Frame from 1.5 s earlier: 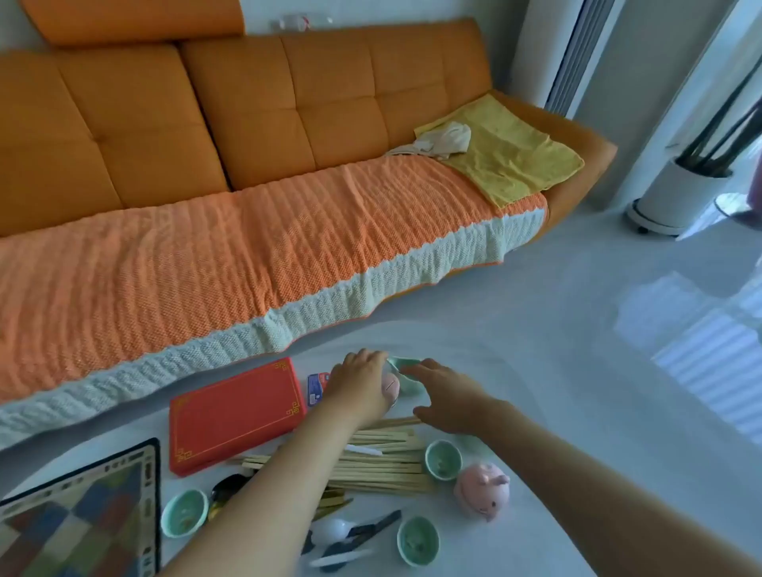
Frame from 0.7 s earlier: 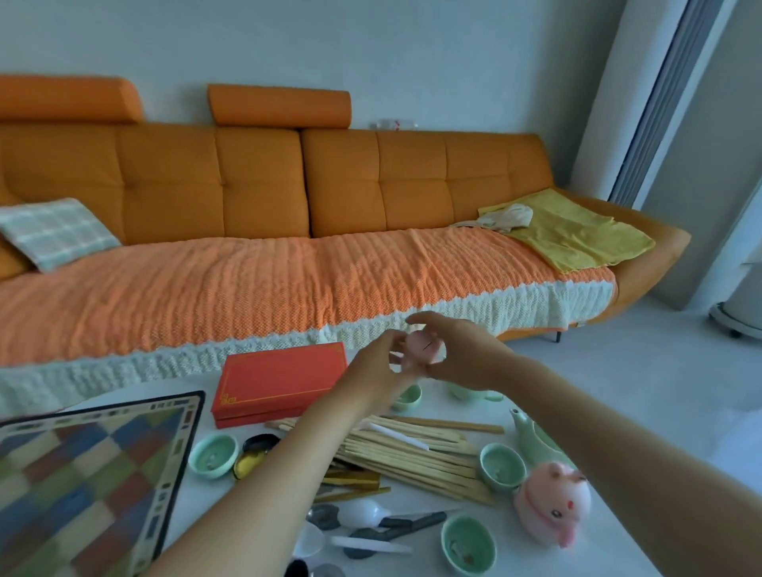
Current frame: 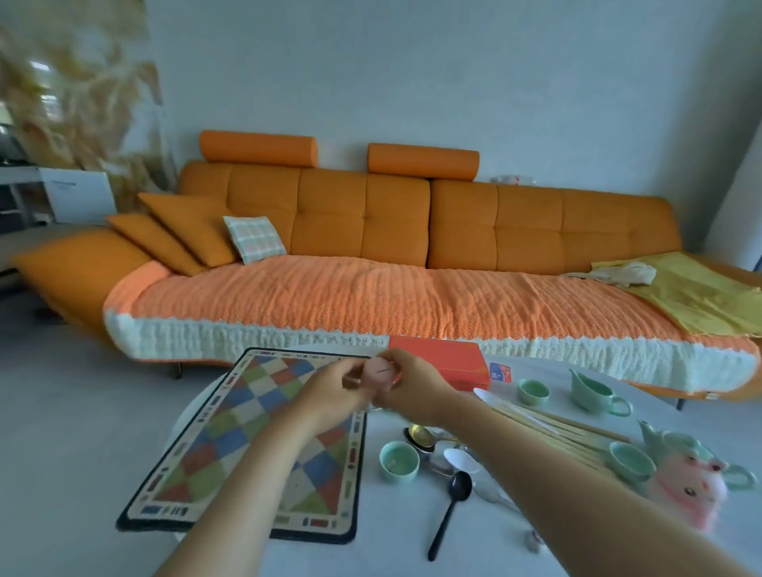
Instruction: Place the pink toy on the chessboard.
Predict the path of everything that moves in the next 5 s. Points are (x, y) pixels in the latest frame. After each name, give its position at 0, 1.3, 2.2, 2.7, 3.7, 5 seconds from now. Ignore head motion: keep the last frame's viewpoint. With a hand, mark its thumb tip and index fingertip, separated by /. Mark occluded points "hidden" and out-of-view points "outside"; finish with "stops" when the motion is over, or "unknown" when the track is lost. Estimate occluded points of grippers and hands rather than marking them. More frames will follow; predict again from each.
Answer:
small pink-lidded jar: (379, 375) (262, 349) stops
pink bunny toy: (687, 494) (687, 494) (687, 494) (683, 488) (563, 410) (310, 374)
left hand: (388, 383)/(382, 368) (279, 414)/(268, 388) (472, 402)/(473, 391) (688, 481)/(672, 437) (568, 392)/(561, 379) (296, 415)/(281, 392)
right hand: (371, 399)/(375, 364) (253, 362)/(269, 350) (488, 404)/(478, 396) (684, 476)/(681, 436) (560, 418)/(573, 376) (293, 388)/(313, 352)

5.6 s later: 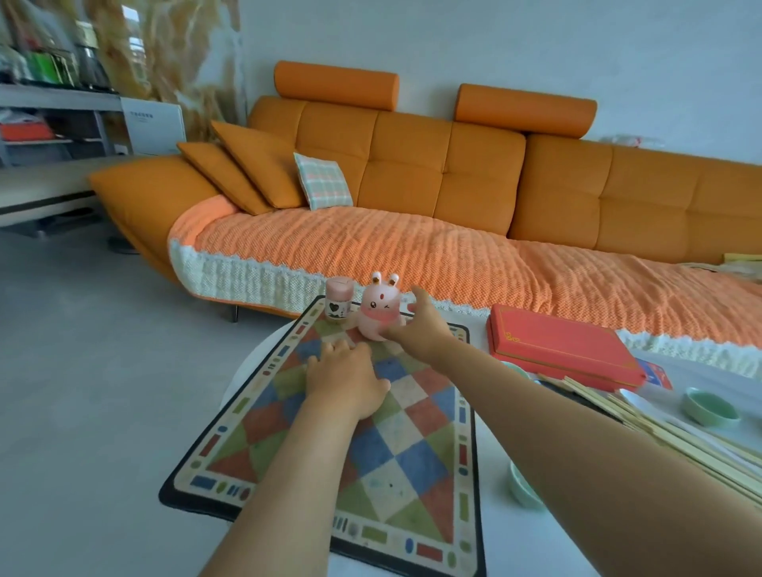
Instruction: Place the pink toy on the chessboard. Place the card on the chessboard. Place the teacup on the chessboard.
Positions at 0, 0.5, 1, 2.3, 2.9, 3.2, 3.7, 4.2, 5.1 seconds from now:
blue and red card pack: (652, 374) (652, 374) (652, 374) (494, 340) (426, 343) (423, 334) stops
green teacup: (518, 370) (518, 370) (518, 370) (518, 370) (518, 370) (518, 370) (518, 370) (518, 370) (482, 374)
green teacup: (524, 489) (524, 489) (524, 489) (524, 489) (524, 489) (524, 489) (524, 489) (524, 489) (444, 401)
left hand: (388, 373)/(368, 352) (577, 357)/(567, 342) (640, 369)/(629, 352) (482, 332)/(472, 323) (395, 324)/(369, 296) (389, 321)/(362, 298) (402, 331)/(374, 317) (546, 447)/(528, 412) (470, 427)/(464, 386)
right hand: (381, 326)/(413, 286) (599, 348)/(576, 341) (651, 388)/(642, 343) (491, 360)/(485, 314) (439, 352)/(422, 328) (428, 345)/(419, 321) (477, 339)/(458, 322) (523, 391)/(509, 349) (488, 391)/(483, 364)

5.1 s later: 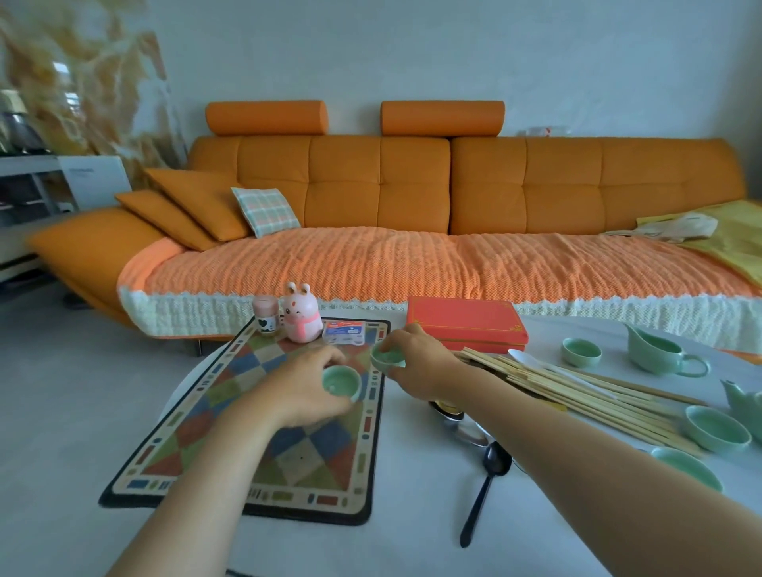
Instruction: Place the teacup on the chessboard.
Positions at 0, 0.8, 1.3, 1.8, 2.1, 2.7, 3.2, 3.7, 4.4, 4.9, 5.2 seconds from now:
green teacup: (387, 357) (308, 390) (279, 378) stops
green teacup: (341, 383) (242, 385) (228, 377) stops
green teacup: (687, 469) (687, 469) (687, 469) (687, 469) (687, 469) (710, 476) (647, 426) (435, 399) (251, 443) (206, 425) (195, 427)
green teacup: (717, 428) (717, 428) (717, 428) (717, 428) (717, 428) (705, 426) (663, 410) (485, 387) (321, 431) (266, 424) (260, 424)
left hand: (356, 398)/(352, 367) (256, 392)/(242, 355) (243, 384)/(226, 348) (350, 358)/(347, 339) (522, 405)/(525, 378) (728, 500)/(695, 429) (663, 447)/(636, 393) (443, 414)/(440, 370) (273, 453)/(271, 399) (243, 425)/(224, 385) (224, 428)/(217, 390)
right hand: (384, 369)/(381, 348) (288, 403)/(305, 360) (260, 396)/(280, 346) (372, 387)/(368, 361) (546, 396)/(536, 378) (719, 440)/(699, 391) (668, 427)/(652, 374) (470, 415)/(471, 363) (308, 454)/(315, 393) (246, 442)/(269, 393) (253, 447)/(268, 393)

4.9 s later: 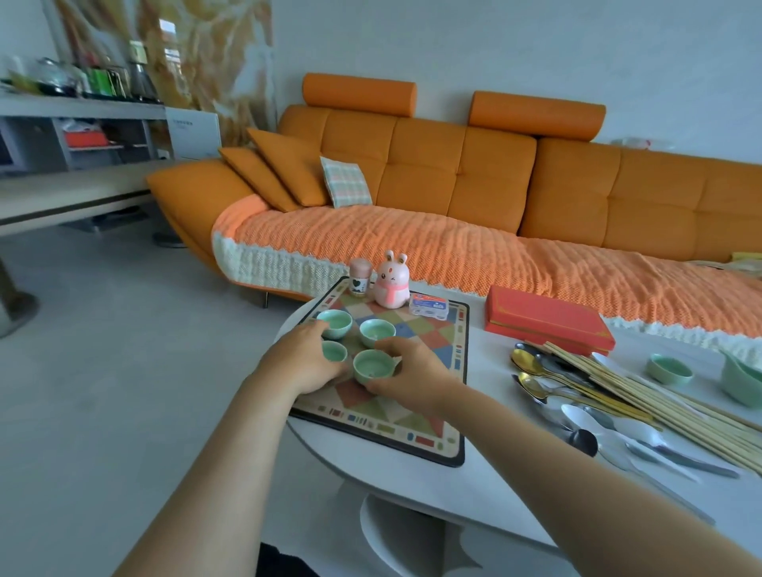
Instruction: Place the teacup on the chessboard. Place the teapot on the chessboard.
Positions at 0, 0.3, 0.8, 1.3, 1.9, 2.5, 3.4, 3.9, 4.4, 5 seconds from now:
green teapot: hidden hidden hidden hidden outside outside (484, 331) (411, 305) (406, 310) (404, 304)
left hand: (356, 362)/(337, 326) (340, 361)/(330, 330) (368, 332)/(360, 310) (692, 380)/(683, 368) outside outside (465, 314)/(448, 300) (360, 311)/(357, 295) (387, 330)/(378, 314) (344, 360)/(325, 333)
right hand: (360, 376)/(374, 341) (362, 383)/(373, 341) (399, 374)/(403, 336) (694, 394)/(680, 370) outside outside (473, 357)/(481, 312) (402, 326)/(417, 292) (402, 332)/(415, 291) (351, 369)/(344, 337)

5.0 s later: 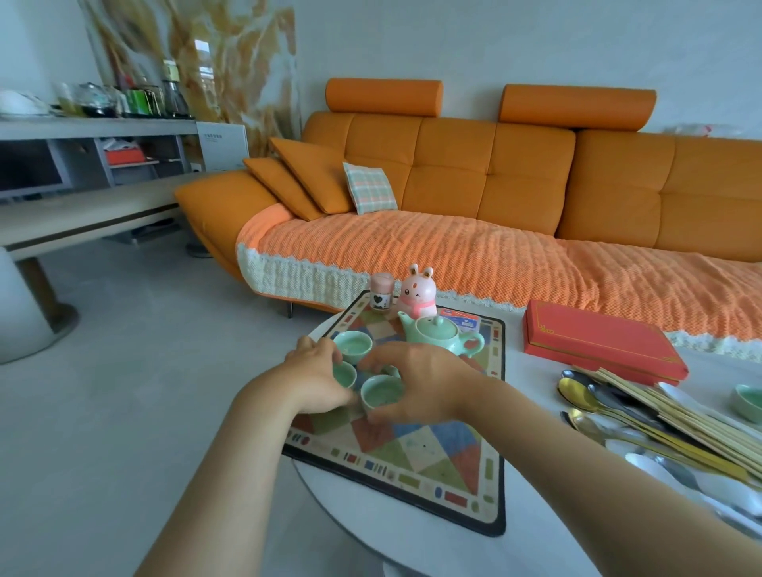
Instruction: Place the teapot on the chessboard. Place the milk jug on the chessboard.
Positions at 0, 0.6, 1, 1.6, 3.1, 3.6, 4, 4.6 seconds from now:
green teacup: (343, 375) (330, 392) stops
green teacup: (382, 394) (384, 414) stops
green teacup: (749, 402) (749, 402) (749, 402) (749, 402) hidden (757, 396) (721, 369) (508, 364)
green teapot: (436, 337) (436, 337) (436, 337) (425, 336) (363, 322) stops
left hand: (361, 394)/(341, 360) (352, 336)/(333, 309) (366, 352)/(354, 316) (367, 334)/(358, 315) (717, 374)/(711, 359) (759, 401)/outside (738, 370)/(735, 335) (503, 361)/(510, 327)
right hand: (368, 408)/(361, 368) (398, 355)/(381, 328) (393, 378)/(382, 332) (440, 350)/(442, 317) (745, 385)/(729, 360) (749, 405)/(751, 372) (710, 386)/(716, 339) (500, 380)/(498, 341)

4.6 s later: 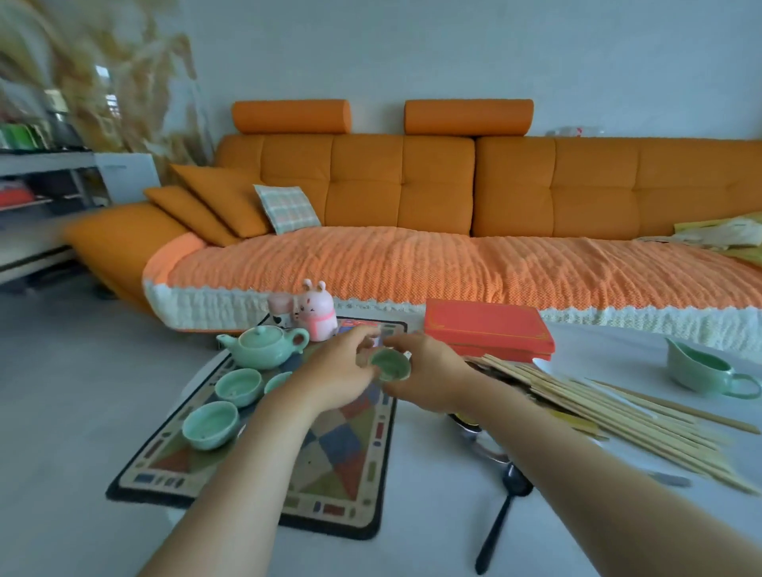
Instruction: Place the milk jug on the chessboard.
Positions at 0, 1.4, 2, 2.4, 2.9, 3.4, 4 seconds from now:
green teacup: (389, 365) (320, 422) stops
green milk jug: (701, 369) (701, 369) (705, 367) (690, 354) (569, 335) (398, 363) (333, 358)
left hand: (378, 363)/(385, 330) (525, 356)/(529, 336) (703, 367)/(677, 342) (694, 350)/(681, 337) (571, 328)/(553, 313) (362, 348)/(368, 344) (291, 372)/(301, 367)
right hand: (379, 381)/(380, 345) (548, 357)/(540, 332) (707, 391)/(732, 352) (686, 376)/(710, 339) (560, 361)/(571, 315) (390, 390)/(403, 340) (324, 376)/(339, 334)

